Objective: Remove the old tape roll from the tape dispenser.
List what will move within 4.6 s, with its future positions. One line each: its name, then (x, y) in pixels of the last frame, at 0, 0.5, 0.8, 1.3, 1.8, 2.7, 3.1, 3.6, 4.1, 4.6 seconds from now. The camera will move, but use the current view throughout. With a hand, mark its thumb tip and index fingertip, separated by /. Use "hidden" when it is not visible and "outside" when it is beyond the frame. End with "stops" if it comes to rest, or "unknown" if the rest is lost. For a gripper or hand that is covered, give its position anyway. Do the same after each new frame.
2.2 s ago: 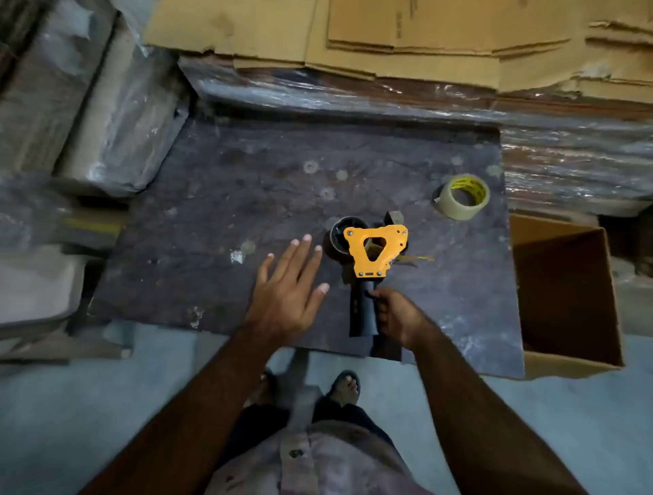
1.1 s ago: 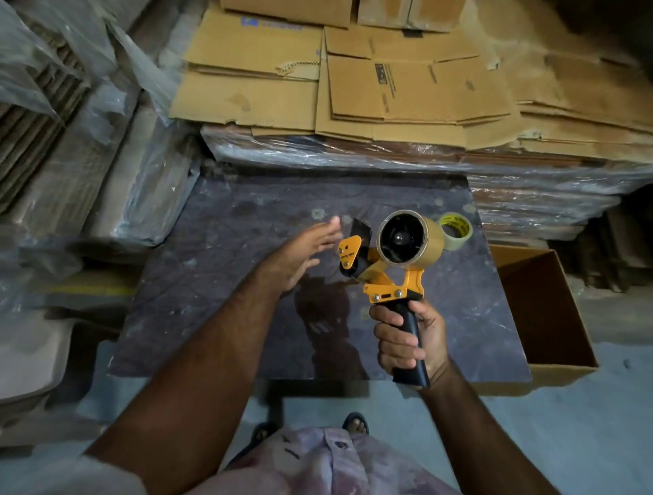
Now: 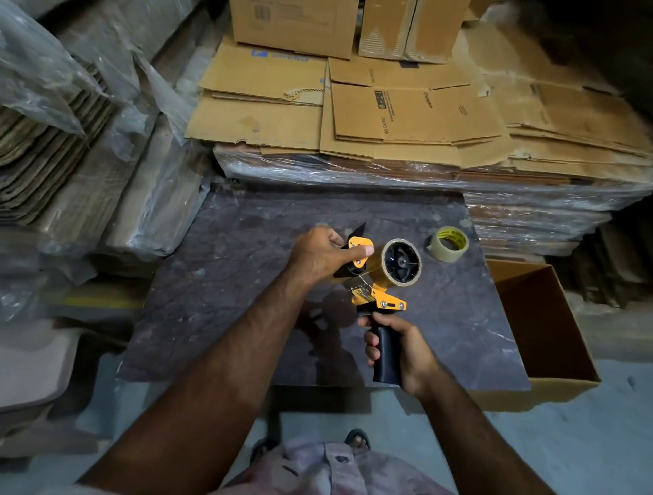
orange and black tape dispenser: (377, 295) (405, 284) (413, 277) (415, 283) (424, 288) (389, 265) (347, 252) (326, 254) (325, 255) (326, 263)
brown tape roll: (396, 262) (421, 255) (424, 250) (422, 254) (431, 260) (400, 230) (365, 214) (344, 220) (345, 217) (357, 232)
left hand: (374, 247)/(345, 247) (372, 247)/(355, 241) (370, 279)/(357, 268) (372, 247)/(363, 246) (383, 250)/(376, 241) (335, 244)/(335, 227) (324, 236)/(309, 209) (306, 253)/(297, 205) (347, 217)/(333, 155) (333, 255)/(396, 217)
right hand: (371, 318)/(360, 326) (398, 305)/(397, 314) (406, 297)/(407, 308) (419, 303)/(414, 317) (429, 311)/(426, 325) (385, 290)/(382, 303) (341, 276)/(337, 289) (321, 277)/(314, 290) (318, 279)/(312, 293) (321, 289)/(317, 304)

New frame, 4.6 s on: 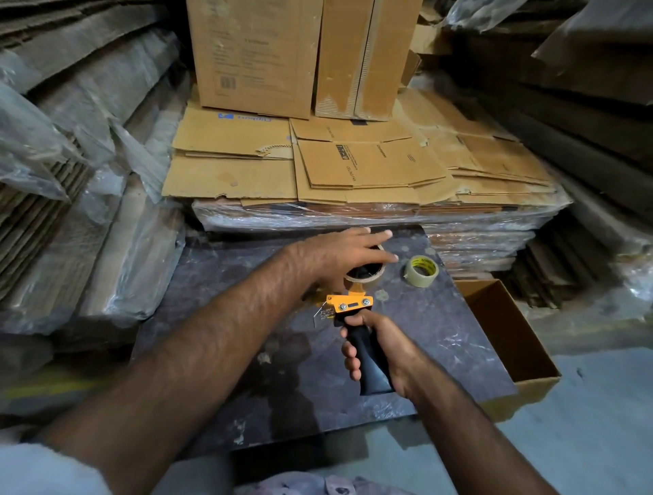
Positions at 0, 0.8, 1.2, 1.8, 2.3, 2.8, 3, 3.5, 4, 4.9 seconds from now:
orange and black tape dispenser: (350, 299) (334, 318) (346, 330) (373, 328) (371, 331) (371, 335) (368, 340) stops
brown tape roll: (364, 268) (348, 275) (361, 293) (377, 308) (374, 311) (372, 315) (376, 315) (375, 314) (374, 317) (384, 263)
left hand: (345, 292)/(396, 252) (361, 301)/(349, 252) (375, 317)/(366, 267) (345, 316)/(347, 313) (361, 315)/(358, 310) (359, 297)/(359, 293) (368, 306)/(360, 295) (369, 305)/(360, 311) (367, 307)/(358, 305) (379, 239)/(376, 257)
right hand: (345, 324)/(346, 339) (330, 343)/(330, 359) (342, 353)/(343, 368) (368, 346)/(374, 352) (375, 345)/(379, 357) (380, 308)/(385, 315) (382, 312)/(389, 319) (382, 309)/(387, 317) (384, 311)/(390, 312) (375, 273)/(389, 252)

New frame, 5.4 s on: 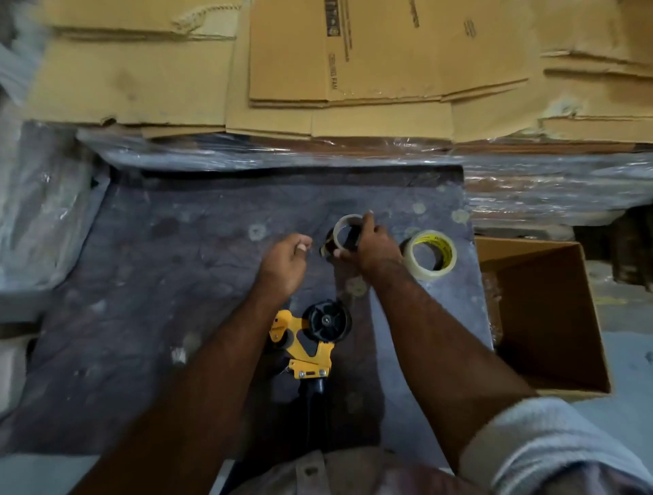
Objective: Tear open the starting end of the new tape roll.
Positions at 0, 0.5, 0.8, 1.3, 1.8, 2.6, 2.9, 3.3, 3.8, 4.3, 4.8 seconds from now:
clear tape roll with yellow core: (430, 255) (430, 255) (421, 255) (344, 279) (217, 369) (198, 441) (224, 440) (261, 405) (276, 388) (264, 423) (265, 375)
left hand: (299, 246)/(309, 246) (374, 245)/(379, 243) (364, 261)/(370, 259) (334, 300)/(330, 249) (193, 347)/(190, 336) (155, 351)/(162, 357) (182, 344)/(189, 352) (220, 363)/(227, 350) (245, 334)/(248, 339) (238, 339)/(235, 348) (211, 305)/(216, 295)
right hand: (335, 251)/(371, 213) (403, 247)/(434, 218) (414, 272)/(421, 252) (338, 283)/(347, 273) (195, 381)/(218, 366) (165, 449)/(176, 486) (181, 462)/(205, 459) (254, 405)/(264, 378) (263, 350)/(259, 357) (296, 355)/(293, 348) (270, 371)/(298, 346)

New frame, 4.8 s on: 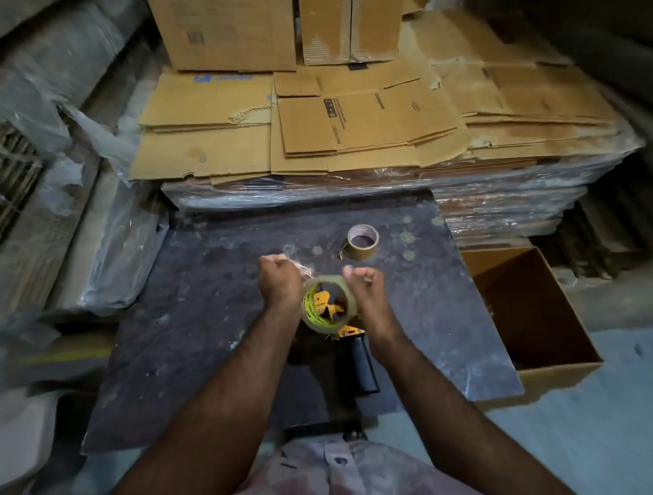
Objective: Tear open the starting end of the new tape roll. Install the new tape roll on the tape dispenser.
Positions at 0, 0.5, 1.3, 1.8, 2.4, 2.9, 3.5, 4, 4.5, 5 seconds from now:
clear tape roll with yellow core: (329, 304) (342, 285) (355, 288) (360, 289) (352, 291) (352, 292) (354, 297) (357, 298) (358, 298) (360, 286)
left hand: (283, 266)/(286, 260) (286, 246)/(291, 242) (322, 249)/(321, 252) (327, 313)/(321, 313) (342, 315)/(335, 282) (336, 326)/(332, 281) (342, 339)/(326, 281) (344, 336)/(326, 279) (328, 330)/(322, 292) (324, 313)/(322, 288)
right hand: (343, 270)/(350, 276) (357, 274)/(345, 275) (347, 287)/(348, 282) (352, 311)/(359, 267) (346, 314)/(345, 270) (348, 314)/(350, 271) (356, 321)/(351, 279) (342, 321)/(357, 268) (365, 347)/(350, 361) (350, 337)/(353, 342)

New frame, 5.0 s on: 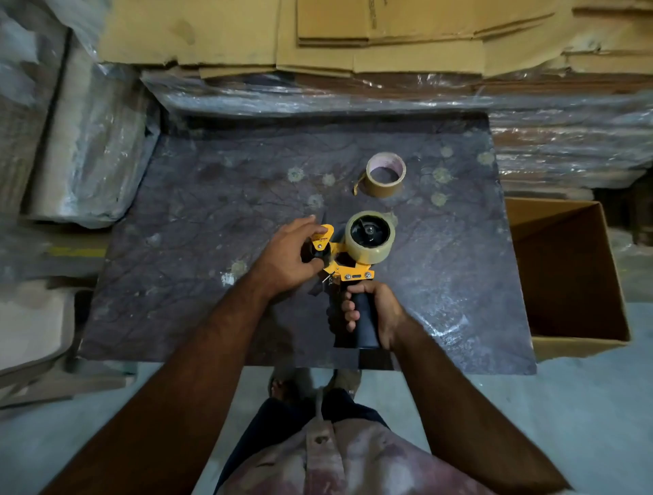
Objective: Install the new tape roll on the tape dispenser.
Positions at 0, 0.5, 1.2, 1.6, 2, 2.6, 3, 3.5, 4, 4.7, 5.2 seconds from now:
orange and black tape dispenser: (352, 269) (345, 200) (255, 213) (221, 259) (248, 266) (308, 248) (348, 250) (314, 278) (316, 291) (300, 287) (330, 258)
clear tape roll with yellow core: (369, 236) (371, 150) (298, 163) (253, 218) (282, 226) (349, 205) (391, 211) (343, 203) (342, 211) (333, 222) (312, 173)
left hand: (320, 263)/(323, 232) (338, 172)/(323, 164) (240, 188)/(224, 193) (208, 233)/(188, 235) (207, 245)/(204, 248) (222, 237)/(220, 247) (224, 244)/(221, 259) (214, 133)/(211, 131) (239, 163)/(234, 116) (251, 241)/(233, 108) (184, 129)/(225, 158)
right hand: (348, 292)/(350, 298) (339, 225)/(337, 236) (266, 240)/(253, 256) (238, 277)/(222, 296) (263, 283)/(247, 302) (316, 270)/(299, 289) (345, 270)/(329, 288) (326, 303)/(313, 328) (328, 320)/(315, 348) (310, 314)/(297, 340) (329, 266)/(341, 298)

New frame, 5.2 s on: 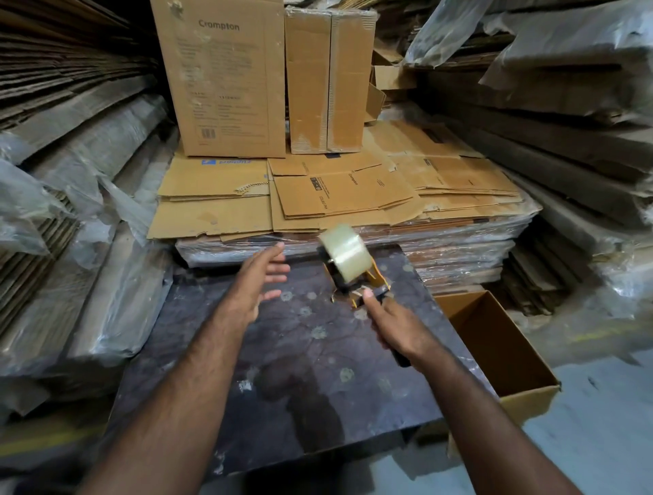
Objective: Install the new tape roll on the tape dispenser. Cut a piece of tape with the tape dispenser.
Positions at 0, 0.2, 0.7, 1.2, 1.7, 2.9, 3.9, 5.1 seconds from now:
orange and black tape dispenser: (362, 286) (351, 298) (342, 308) (353, 321) (358, 310) (364, 307) (481, 385) (501, 430)
clear tape roll with yellow core: (345, 254) (311, 305) (300, 320) (343, 279) (367, 267) (378, 265) (471, 349) (483, 396)
left hand: (283, 245)/(289, 262) (314, 264)/(313, 288) (322, 293)/(311, 309) (285, 296)/(301, 340) (300, 299)/(337, 312) (309, 327)/(303, 325) (416, 332)/(426, 337) (448, 369)/(456, 368)
right hand: (361, 291)/(366, 317) (351, 325)/(377, 320) (341, 335)/(366, 328) (365, 314)/(358, 353) (373, 309)/(360, 342) (377, 310)/(364, 340) (492, 419)/(495, 421) (513, 450)/(526, 436)

